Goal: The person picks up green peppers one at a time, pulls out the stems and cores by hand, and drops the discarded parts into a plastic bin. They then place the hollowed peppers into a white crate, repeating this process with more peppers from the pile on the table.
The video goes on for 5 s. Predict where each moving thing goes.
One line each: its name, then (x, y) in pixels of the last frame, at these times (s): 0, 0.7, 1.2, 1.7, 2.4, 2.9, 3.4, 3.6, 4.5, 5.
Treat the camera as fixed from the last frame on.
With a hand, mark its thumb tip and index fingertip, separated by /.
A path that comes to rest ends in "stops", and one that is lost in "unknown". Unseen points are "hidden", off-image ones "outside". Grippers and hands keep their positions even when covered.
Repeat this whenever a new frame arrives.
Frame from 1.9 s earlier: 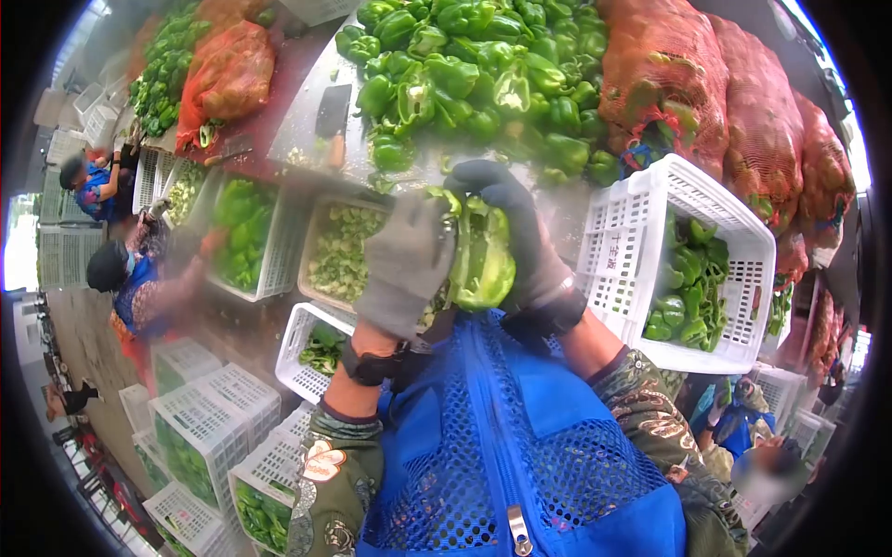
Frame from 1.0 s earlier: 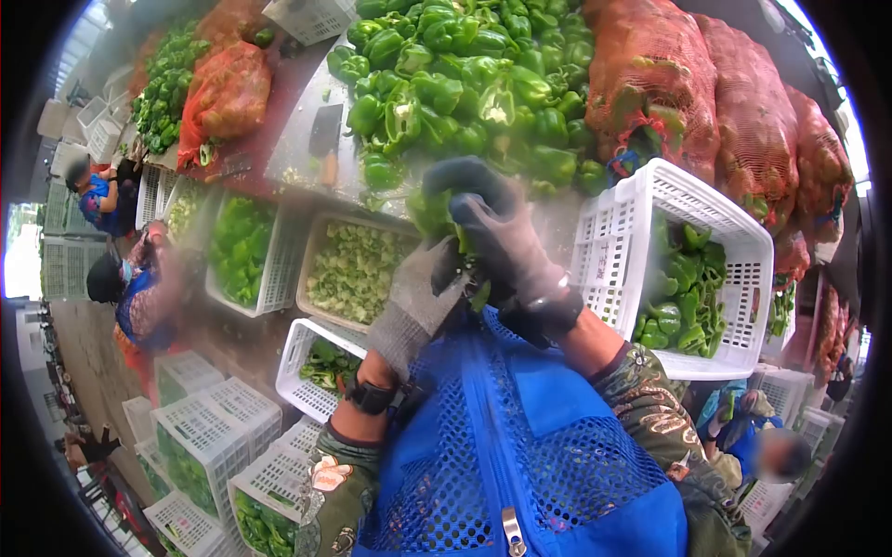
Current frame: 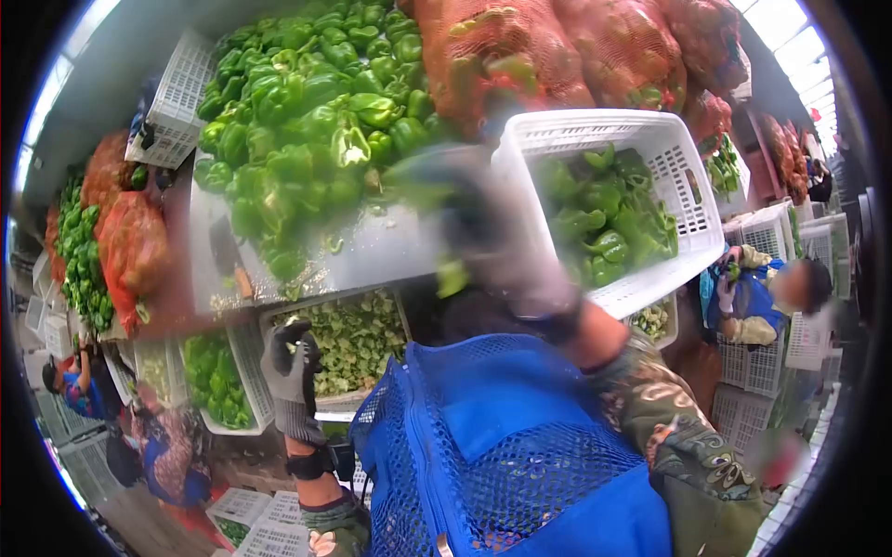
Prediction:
green bell pepper: hidden (438, 165) (432, 156) (391, 164) (370, 180) (313, 237) (348, 291) (347, 284) (362, 257) (336, 236)
left hand: (307, 339)/(304, 323) (430, 186)/(426, 147) (437, 179)/(408, 140) (396, 161)/(371, 142) (362, 173)/(325, 153) (295, 234)/(283, 209) (323, 241)/(309, 225) (313, 222)/(311, 218) (340, 238)/(328, 216) (271, 318)/(259, 298)
right hand: (452, 204)/(433, 171) (502, 175)/(488, 176) (443, 158)/(443, 146) (400, 172)/(399, 160) (379, 143)/(375, 136) (344, 226)/(334, 207) (332, 270)/(313, 255) (348, 246)/(319, 243) (356, 260)/(351, 231) (342, 238)/(341, 220)

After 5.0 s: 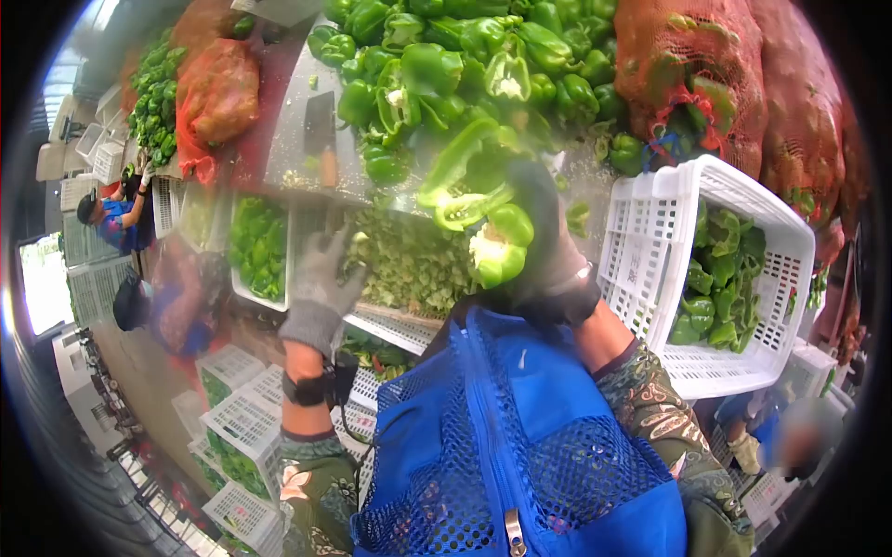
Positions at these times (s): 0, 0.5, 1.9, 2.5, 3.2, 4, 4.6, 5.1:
green bell pepper: (481, 195) (411, 208) (517, 224) (390, 217) hidden hidden hidden hidden
large green bell pepper: hidden hidden hidden hidden hidden hidden (566, 119) (501, 95)
left hand: (360, 253)/(352, 223) (432, 274)/(439, 240) (425, 309)/(420, 287) (424, 265)/(403, 227) (420, 241)/(418, 211) (462, 230)/(459, 214) (506, 188)/(498, 148) (533, 131)/(507, 48)
right hand: (489, 202)/(495, 179) (435, 201)/(414, 138) (536, 211)/(511, 203) (412, 233)/(401, 192) (681, 143)/(676, 104) (545, 136)/(555, 125) (578, 93)/(571, 98) (548, 86)/(501, 71)

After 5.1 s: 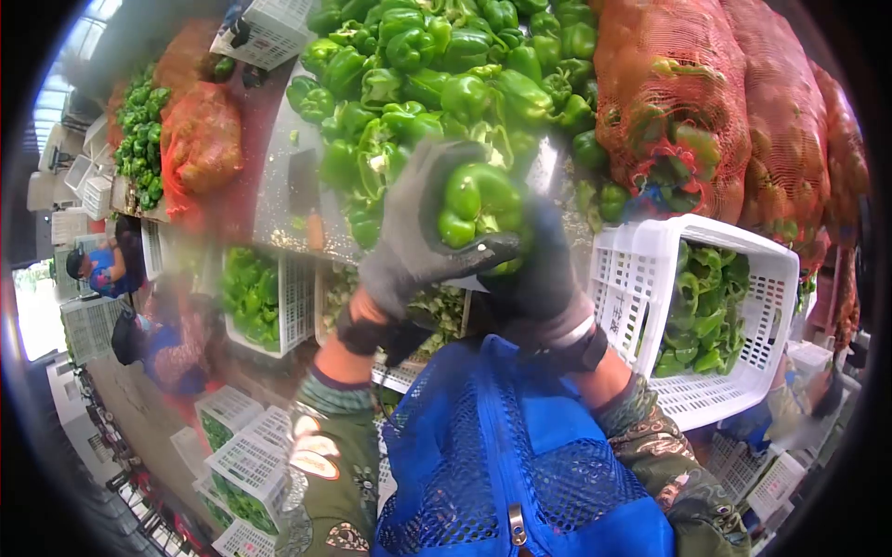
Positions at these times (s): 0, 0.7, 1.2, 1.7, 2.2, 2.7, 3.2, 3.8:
large green bell pepper: (481, 209) (412, 317) (486, 409) (487, 435) (493, 417) (525, 383) (498, 349) (471, 376)
green pepper half with core: hidden hidden (395, 417) (391, 340) (452, 314) (446, 290) stops
left hand: (512, 248)/(486, 160) (341, 261)/(368, 227) (397, 424)/(402, 375) (380, 337)/(367, 284) (448, 319)/(440, 269) (496, 374)/(499, 346) (347, 359)/(341, 330) (355, 378)/(351, 357)
right hand: (528, 199)/(480, 171) (429, 354)/(434, 280) (545, 382)/(451, 338) (502, 430)/(451, 382) (518, 396)/(458, 361) (529, 357)/(498, 319) (533, 293)/(477, 306) (500, 325)/(450, 329)

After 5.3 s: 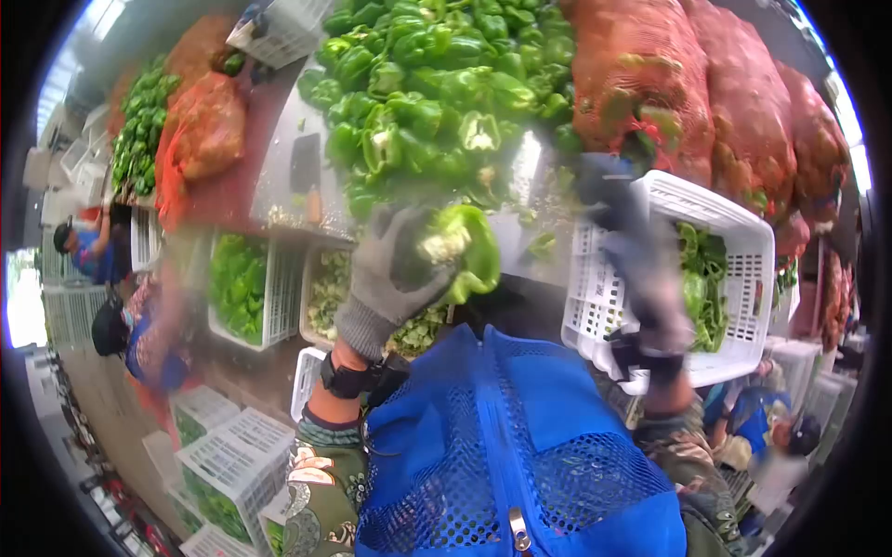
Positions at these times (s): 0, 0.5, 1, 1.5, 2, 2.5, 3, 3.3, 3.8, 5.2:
green pepper half with core: (463, 251) (446, 265) (423, 253) (422, 261) (413, 284) (426, 280) (417, 284) (401, 278) (331, 222) hidden
left hand: (443, 266)/(424, 205) (433, 263)/(419, 218) (412, 239)/(391, 210) (401, 243)/(386, 197) (300, 267)/(292, 238) (406, 280)/(387, 250) (393, 274)/(379, 242) (397, 269)/(365, 240) (302, 249)/(334, 223) (414, 235)/(391, 217)
right hand: (599, 259)/(602, 192) (448, 253)/(444, 213) (416, 236)/(412, 200) (410, 239)/(415, 201) (415, 264)/(406, 245) (413, 256)/(405, 243) (412, 269)/(389, 241) (383, 272)/(374, 243) (356, 242)/(327, 203) (422, 226)/(426, 211)

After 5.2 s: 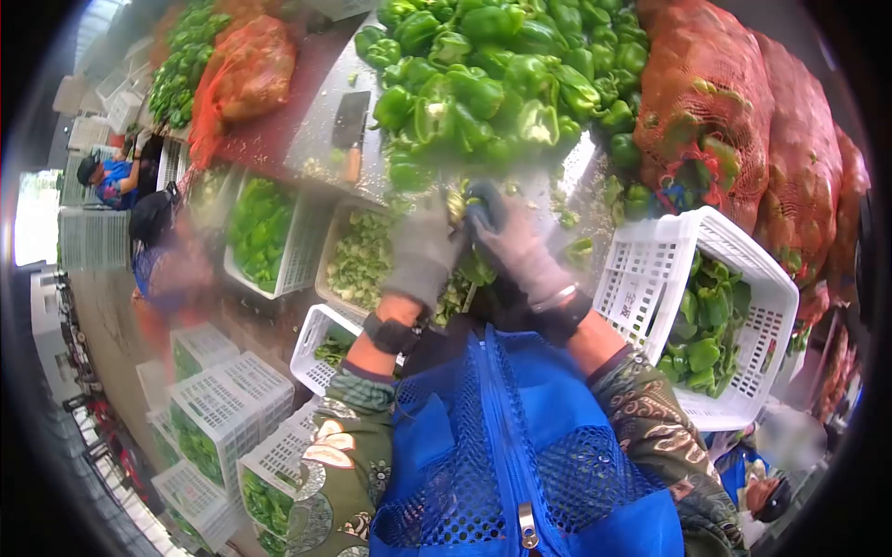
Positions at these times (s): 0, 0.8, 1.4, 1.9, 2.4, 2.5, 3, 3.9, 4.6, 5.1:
green pepper piece: (468, 237) (433, 237) (662, 199) hidden hidden hidden hidden hidden hidden hidden
small green pepper scrap: (578, 251) (578, 251) (578, 251) (584, 239) (586, 137) (667, 173) hidden hidden hidden hidden
dark green bell pepper: hidden hidden hidden hidden hidden hidden hidden (603, 174) (614, 240) (598, 171)
left hand: (457, 219)/(436, 195) (392, 239)/(390, 207) (360, 240)/(375, 231) (577, 268)/(598, 254) (611, 147)/(607, 138) (683, 192)/(683, 164) (605, 166)/(607, 149) (605, 186)/(614, 135) (623, 266)/(653, 225) (619, 177)/(618, 137)
right hand: (468, 212)/(473, 196) (438, 256)/(437, 213) (654, 228)/(685, 182) (683, 332)/(690, 302) (620, 196)/(641, 198) (632, 194)/(654, 196) (622, 180)/(645, 197) (618, 176)/(584, 159) (574, 248)/(597, 205) (600, 168)/(593, 151)

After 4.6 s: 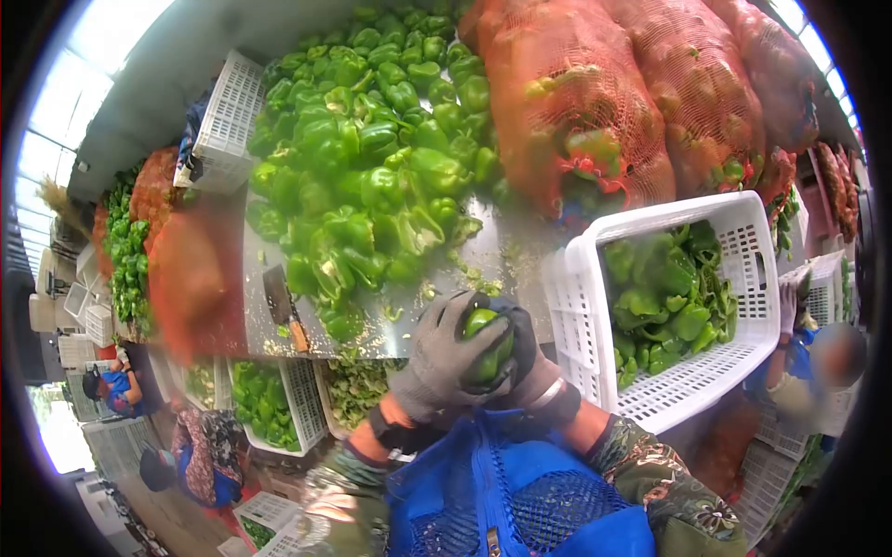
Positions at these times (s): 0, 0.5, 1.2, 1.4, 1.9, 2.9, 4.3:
dark green bell pepper: (485, 345) (445, 289) (476, 279) (480, 291) (464, 292) (423, 328) (404, 364)
green pepper half: hidden hidden (379, 277) (413, 310) hidden hidden hidden
left hand: (502, 366)/(507, 321) (463, 286)/(442, 252) (339, 253)/(379, 242) (409, 289)/(412, 287) (444, 305)/(437, 278) (393, 344)/(384, 311) (401, 368)/(397, 345)
right hand: (459, 365)/(462, 316) (451, 278)/(439, 265) (464, 275)/(448, 246) (505, 253)/(459, 249) (466, 276)/(453, 264) (448, 306)/(414, 291) (388, 354)/(384, 340)

